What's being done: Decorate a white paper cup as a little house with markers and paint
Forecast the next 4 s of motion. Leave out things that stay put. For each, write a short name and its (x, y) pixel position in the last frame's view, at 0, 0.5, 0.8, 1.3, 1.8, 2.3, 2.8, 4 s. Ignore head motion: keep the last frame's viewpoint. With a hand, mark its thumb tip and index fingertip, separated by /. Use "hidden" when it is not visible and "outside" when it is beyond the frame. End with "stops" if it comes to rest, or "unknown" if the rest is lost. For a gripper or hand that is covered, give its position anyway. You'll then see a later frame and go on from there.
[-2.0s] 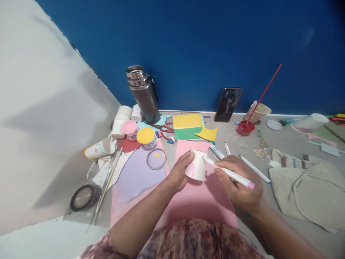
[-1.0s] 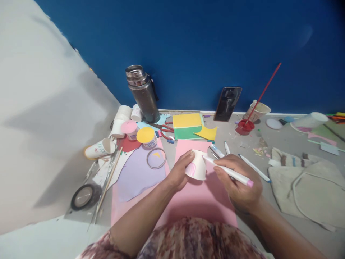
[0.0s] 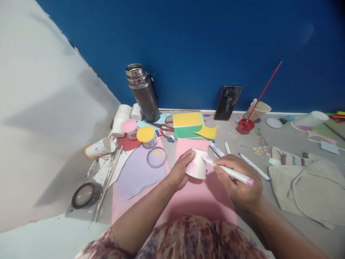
white marker with pink end: (230, 171) (233, 173) (233, 171) (235, 171) (237, 172) (235, 176) (234, 178) (244, 181)
right hand: (217, 165)/(213, 167) (219, 165)/(214, 168) (219, 163)/(215, 165) (222, 164)/(218, 167) (223, 164)/(219, 167) (221, 167)/(217, 173) (221, 170)/(216, 172) (226, 171)/(224, 174)

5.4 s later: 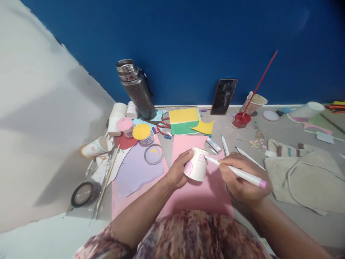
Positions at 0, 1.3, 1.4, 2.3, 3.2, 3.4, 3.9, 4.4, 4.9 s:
white paper cup with pink drawings: (197, 165) (197, 160) (196, 158) (208, 152) (204, 152) (203, 155) (200, 154) (213, 158) (210, 170)
white marker with pink end: (236, 171) (240, 165) (238, 162) (233, 150) (230, 152) (229, 153) (225, 161) (235, 155) (227, 161)
left hand: (194, 149)/(204, 154) (190, 150)/(194, 147) (189, 148)/(192, 145) (203, 160)/(199, 148) (196, 151)/(196, 146) (194, 148)/(195, 149) (193, 147)/(196, 146) (203, 165)/(204, 155) (208, 195)/(215, 155)
right hand: (221, 163)/(216, 168) (224, 159)/(221, 156) (223, 157)/(220, 154) (221, 147)/(224, 143) (220, 149)/(221, 146) (221, 153)/(217, 148) (217, 157)/(213, 159) (228, 153)/(220, 155) (220, 161)/(214, 164)

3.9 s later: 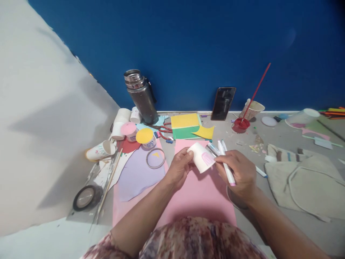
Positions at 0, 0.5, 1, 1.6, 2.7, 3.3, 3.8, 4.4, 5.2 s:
white paper cup with pink drawings: (202, 158) (214, 161) (211, 173) (200, 154) (200, 155) stops
white marker with pink end: (226, 165) (235, 158) (228, 164) (241, 175) stops
left hand: (195, 151)/(198, 150) (205, 167)/(205, 159) (210, 198)/(216, 158) (204, 170)/(196, 142) (210, 174)/(196, 142) (208, 173)/(196, 144) stops
right hand: (218, 160)/(214, 162) (229, 157)/(221, 159) (221, 164)/(215, 167) (224, 172)/(223, 171) (225, 170)/(221, 174) stops

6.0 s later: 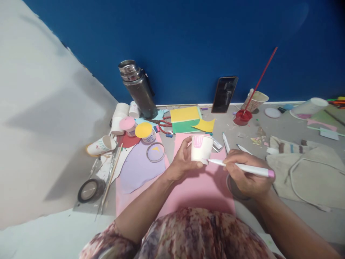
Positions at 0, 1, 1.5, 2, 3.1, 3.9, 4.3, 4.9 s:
white paper cup with pink drawings: (201, 148) (201, 148) (201, 149) (201, 149) (203, 151) (205, 152) (205, 153) (207, 155)
white marker with pink end: (242, 167) (245, 166) (243, 167) (245, 166) (242, 170) (243, 167) (251, 163) (245, 165)
left hand: (206, 166)/(197, 138) (203, 164)/(199, 137) (204, 164)/(199, 137) (204, 165)/(200, 138) (209, 167)/(199, 139) (208, 171)/(202, 141) (206, 168)/(205, 142) (205, 168)/(210, 145)
right hand: (226, 163)/(224, 168) (229, 160)/(226, 164) (227, 162)/(224, 168) (229, 161)/(226, 166) (225, 163)/(223, 171) (227, 160)/(225, 167) (235, 157)/(232, 162) (229, 160)/(226, 165)

